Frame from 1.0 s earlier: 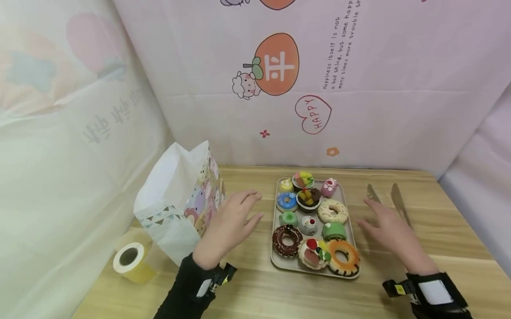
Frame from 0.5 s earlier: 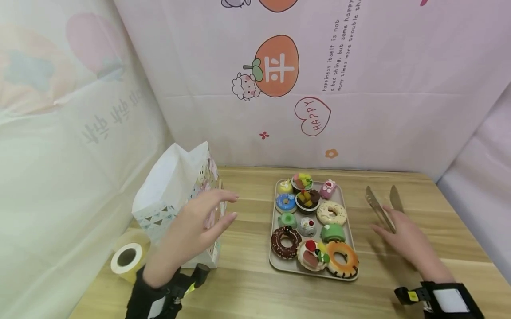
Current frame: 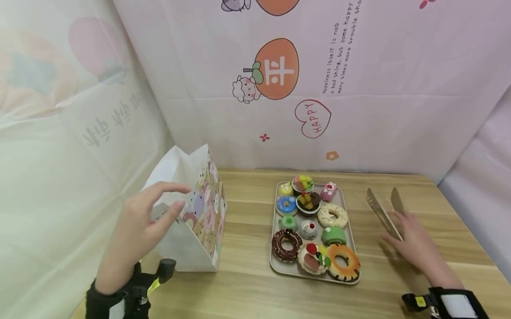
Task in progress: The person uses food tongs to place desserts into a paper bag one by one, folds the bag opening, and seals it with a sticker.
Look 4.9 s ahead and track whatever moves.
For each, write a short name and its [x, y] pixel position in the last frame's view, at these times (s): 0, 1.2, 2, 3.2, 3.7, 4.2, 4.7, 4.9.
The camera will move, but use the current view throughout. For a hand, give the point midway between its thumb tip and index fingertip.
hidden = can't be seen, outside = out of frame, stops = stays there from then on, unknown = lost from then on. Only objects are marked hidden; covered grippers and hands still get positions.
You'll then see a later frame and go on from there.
patterned white paper bag: [188, 209] [185, 207] [187, 207] [204, 212] [206, 210] [212, 214] stops
metal food tongs: [394, 222] [396, 221] [395, 213] [378, 225] [378, 227] [377, 226] [370, 223] [368, 225]
left hand: [191, 195] [159, 209] [150, 206] [179, 212] [167, 211] [169, 214] [176, 216] [179, 218]
right hand: [391, 222] [399, 234] [400, 229] [379, 233] [379, 235] [378, 232] [373, 231] [373, 231]

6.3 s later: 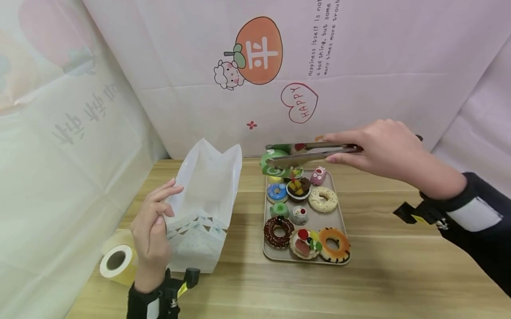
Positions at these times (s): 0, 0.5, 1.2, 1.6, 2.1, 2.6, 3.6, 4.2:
metal food tongs: [323, 151] [287, 138] [247, 157] [236, 171] [228, 180] [222, 189] [240, 171] [269, 167]
green swiss roll cake: [275, 163] [239, 155] [214, 182] [218, 194] [222, 200] [225, 206] hidden [220, 226]
right hand: [331, 152] [294, 139] [252, 164] [245, 175] [243, 180] [241, 184] [249, 176] [274, 166]

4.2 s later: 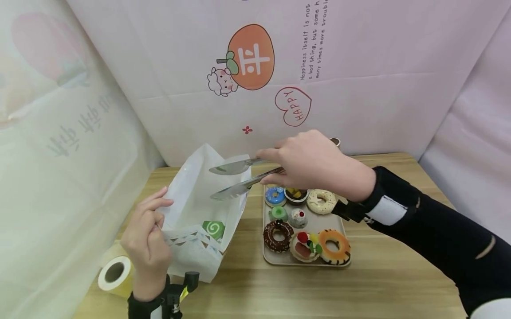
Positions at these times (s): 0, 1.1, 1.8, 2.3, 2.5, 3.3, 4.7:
metal food tongs: [262, 170] [353, 188] [355, 201] [353, 201] [353, 202] [354, 200] [359, 182]
cream sprinkled donut: [322, 201] [322, 201] [322, 201] [322, 201] [317, 197] [315, 196] [312, 176]
right hand: [266, 169] [355, 192] [358, 204] [354, 202] [350, 203] [352, 202] [364, 182]

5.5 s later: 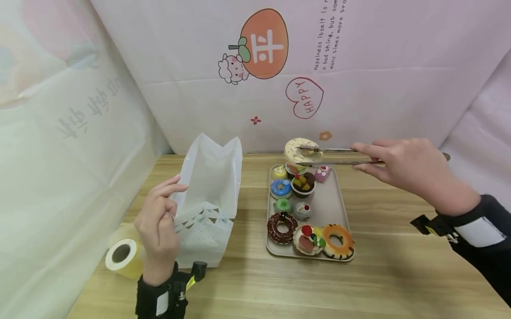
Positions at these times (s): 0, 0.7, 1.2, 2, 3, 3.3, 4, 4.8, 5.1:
metal food tongs: [356, 156] [324, 147] [297, 148] [263, 156] [241, 166] [237, 167] [229, 179] [226, 180] [232, 172]
cream sprinkled donut: [303, 152] [268, 147] [241, 154] [221, 171] [216, 183] [219, 186] [218, 191] [216, 198] [216, 198]
left hand: [170, 214] [170, 215] [174, 216] [178, 216] [178, 217] [180, 217] [181, 216] [177, 217] [176, 216]
right hand: [360, 158] [329, 147] [299, 148] [266, 158] [252, 168] [250, 168] [246, 176] [245, 175] [246, 171]

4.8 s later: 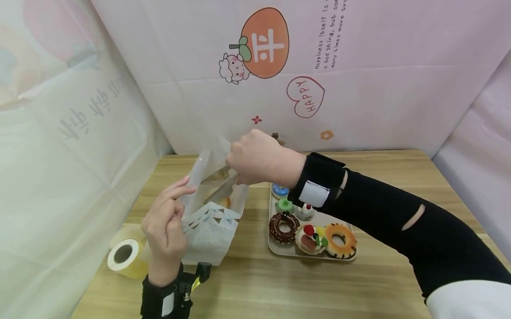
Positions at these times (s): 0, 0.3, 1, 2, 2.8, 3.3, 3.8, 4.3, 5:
metal food tongs: [226, 179] [232, 171] [281, 167] [337, 216] [353, 234] [353, 238] [354, 239] [353, 239] [355, 232]
fruit-topped cream cake: [311, 239] [311, 239] [311, 239] [311, 239] [311, 239] [311, 239] [311, 239] [310, 237] [313, 229]
right hand: [246, 175] [246, 171] [290, 168] [343, 218] [356, 236] [357, 239] [356, 240] [354, 241] [361, 236]

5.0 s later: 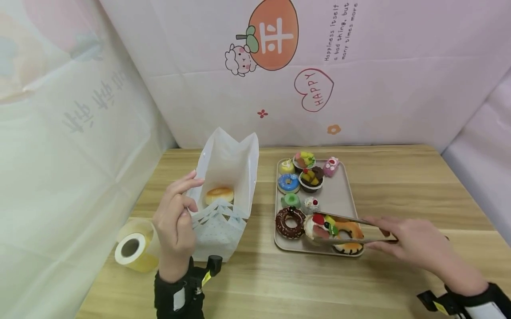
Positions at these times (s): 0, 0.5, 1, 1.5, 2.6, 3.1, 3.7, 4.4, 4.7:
metal food tongs: [363, 230] [370, 203] [353, 165] [329, 137] [275, 143] [264, 146] [252, 163] [244, 169] [243, 174]
fruit-topped cream cake: [321, 227] [322, 198] [306, 165] [275, 136] [228, 156] [228, 164] [228, 179] [226, 182] [224, 188]
left hand: [189, 211] [187, 212] [184, 212] [179, 213] [184, 212] stops
right hand: [370, 234] [376, 208] [364, 171] [335, 141] [280, 143] [270, 149] [262, 163] [261, 166] [258, 170]

